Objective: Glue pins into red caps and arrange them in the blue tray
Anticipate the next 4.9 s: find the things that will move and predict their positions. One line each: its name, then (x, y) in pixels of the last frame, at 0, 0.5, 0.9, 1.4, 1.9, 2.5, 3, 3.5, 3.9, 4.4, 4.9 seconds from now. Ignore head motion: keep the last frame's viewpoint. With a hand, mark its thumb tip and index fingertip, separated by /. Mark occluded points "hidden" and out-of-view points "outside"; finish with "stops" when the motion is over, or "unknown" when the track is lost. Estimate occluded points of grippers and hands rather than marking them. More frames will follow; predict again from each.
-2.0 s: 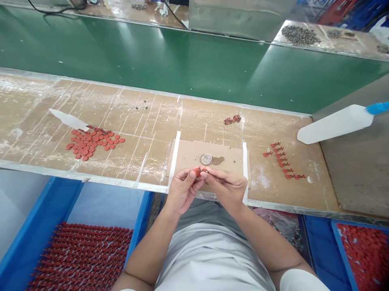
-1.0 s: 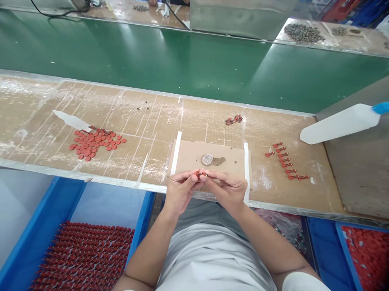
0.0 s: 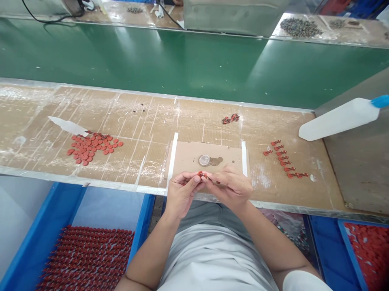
red round cap: (200, 174) (206, 171) (208, 171) (209, 173) (211, 177) (213, 185) (242, 179) (275, 160) (274, 158) (279, 158) (279, 158)
small red and dark pin: (205, 176) (211, 171) (214, 167) (215, 168) (217, 171) (219, 179) (250, 176) (281, 160) (279, 159) (283, 157) (283, 157)
left hand: (199, 177)/(198, 176) (205, 177)/(202, 173) (207, 176)/(204, 172) (209, 177)/(204, 174) (208, 179)/(204, 177) (209, 185)/(203, 183) (213, 175)/(220, 179) (211, 171)/(226, 172) (211, 170)/(227, 169) (210, 170)/(227, 166) (217, 182)/(226, 181)
right hand: (206, 180)/(207, 175) (210, 177)/(211, 170) (210, 173)/(214, 163) (212, 174)/(215, 165) (213, 178)/(215, 165) (211, 184)/(215, 172) (237, 182)/(242, 174) (274, 162)/(279, 158) (275, 162)/(282, 158) (220, 196)/(221, 183) (223, 197)/(224, 182)

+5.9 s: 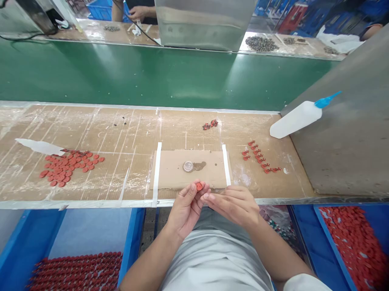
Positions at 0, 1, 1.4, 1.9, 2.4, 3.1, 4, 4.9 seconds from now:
red round cap: (199, 186) (197, 185) (192, 183) (169, 177) (162, 174) (165, 177) (171, 175) (171, 174)
small red and dark pin: hidden hidden hidden hidden (202, 134) (208, 138) (191, 161) (190, 162)
left hand: (196, 185)/(198, 182) (196, 187)/(198, 182) (189, 182)/(190, 178) (166, 179)/(167, 174) (160, 177)/(159, 171) (164, 180)/(162, 173) (170, 177)/(171, 170) (170, 178)/(170, 171)
right hand: (213, 205)/(209, 196) (208, 197)/(204, 187) (204, 198)/(200, 192) (208, 128)/(207, 123) (204, 135)/(201, 133) (205, 141)/(207, 136) (192, 164)/(189, 159) (191, 165)/(190, 159)

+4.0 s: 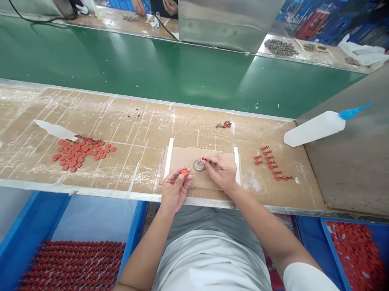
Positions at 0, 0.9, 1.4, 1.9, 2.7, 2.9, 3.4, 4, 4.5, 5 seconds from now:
red round cap: (184, 172) (183, 172) (194, 174) (199, 177) (196, 177) (196, 177) (196, 177) (196, 178) (200, 177) (202, 178)
small red and dark pin: (205, 160) (203, 161) (218, 159) (211, 175) (205, 176) (204, 176) (203, 177) (203, 179) (208, 178) (210, 178)
left hand: (183, 174)/(184, 168) (183, 176)/(182, 168) (193, 177)/(193, 170) (196, 180)/(197, 173) (194, 180)/(194, 174) (194, 180)/(193, 174) (194, 180)/(193, 174) (195, 183)/(194, 175) (199, 182)/(197, 175) (202, 184)/(198, 179)
right hand: (205, 164)/(204, 158) (204, 165)/(204, 158) (219, 162)/(220, 157) (209, 182)/(213, 174) (204, 183)/(206, 177) (203, 183)/(204, 177) (203, 184)/(205, 177) (202, 184)/(204, 178) (206, 184)/(209, 176) (207, 184)/(210, 176)

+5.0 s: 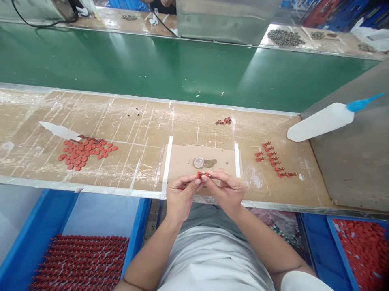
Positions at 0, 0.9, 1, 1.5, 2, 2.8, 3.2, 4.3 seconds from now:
red round cap: (199, 175) (200, 175) (200, 175) (202, 181) (235, 178) (262, 166) stops
small red and dark pin: (206, 175) (208, 174) (208, 174) (208, 177) (242, 175) (267, 166) stops
red round cap: hidden hidden hidden hidden hidden (207, 190) (211, 190) (215, 193)
left hand: (200, 182)/(196, 176) (202, 181)/(198, 175) (201, 181)/(198, 175) (201, 182)/(199, 179) (207, 178)/(213, 178) (206, 173)/(222, 176) (208, 172)/(226, 172) (214, 200)/(215, 187)
right hand: (205, 181)/(208, 173) (206, 179)/(209, 172) (206, 179)/(210, 171) (205, 183)/(209, 172) (238, 180)/(245, 170) (264, 168)/(272, 161) (225, 201)/(227, 188) (216, 196)/(221, 192)

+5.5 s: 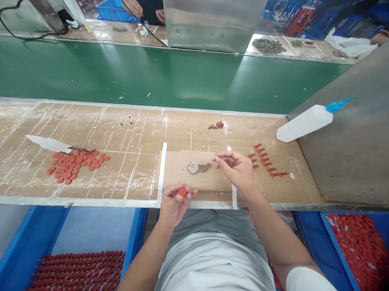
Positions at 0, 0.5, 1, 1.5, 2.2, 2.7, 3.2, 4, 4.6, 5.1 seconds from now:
red round cap: (182, 192) (168, 174) (175, 176) (174, 175) (174, 176) (176, 175) (174, 176) (174, 178) (177, 181) (187, 184)
small red and dark pin: hidden hidden hidden hidden (217, 146) (209, 153) (197, 162) (195, 164) (207, 163) (199, 182)
left hand: (180, 197)/(180, 186) (167, 178)/(166, 171) (175, 180)/(173, 172) (173, 178)/(172, 171) (174, 179)/(173, 171) (175, 179)/(175, 171) (173, 179)/(173, 171) (172, 181)/(172, 173) (177, 185)/(176, 176) (186, 189)/(185, 180)
right hand: (218, 158)/(218, 156) (208, 126)/(210, 125) (199, 136)/(201, 131) (202, 135)/(202, 135) (214, 149)/(212, 145) (209, 155)/(210, 149) (198, 167)/(195, 161) (196, 168)/(193, 164) (206, 168)/(207, 162) (199, 191)/(202, 180)

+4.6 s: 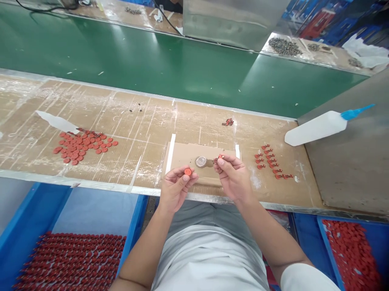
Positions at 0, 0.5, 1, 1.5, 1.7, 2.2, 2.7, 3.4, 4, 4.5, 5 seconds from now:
red round cap: (188, 171) (199, 175) (200, 175) (199, 175) (199, 175) (200, 176) (203, 179) (208, 180) (205, 177) (207, 175) (209, 177)
small red and dark pin: (219, 157) (213, 174) (210, 173) (209, 174) (209, 175) (208, 176) (211, 180) (215, 178) (213, 175) (216, 175) (217, 173)
left hand: (188, 176)/(187, 167) (198, 180)/(196, 171) (198, 179)/(199, 171) (199, 179)/(198, 171) (198, 179)/(198, 171) (200, 181)/(198, 173) (205, 187)/(201, 176) (208, 187)/(205, 176) (206, 184)/(202, 177) (208, 183)/(208, 178) (210, 186)/(209, 180)
right hand: (219, 161)/(220, 156) (211, 183)/(216, 172) (209, 182)/(214, 173) (207, 183)/(212, 175) (208, 182)/(212, 175) (207, 184)/(211, 176) (209, 187)/(213, 179) (212, 185)/(219, 178) (211, 183)/(216, 175) (211, 179)/(216, 174) (214, 181)/(219, 173)

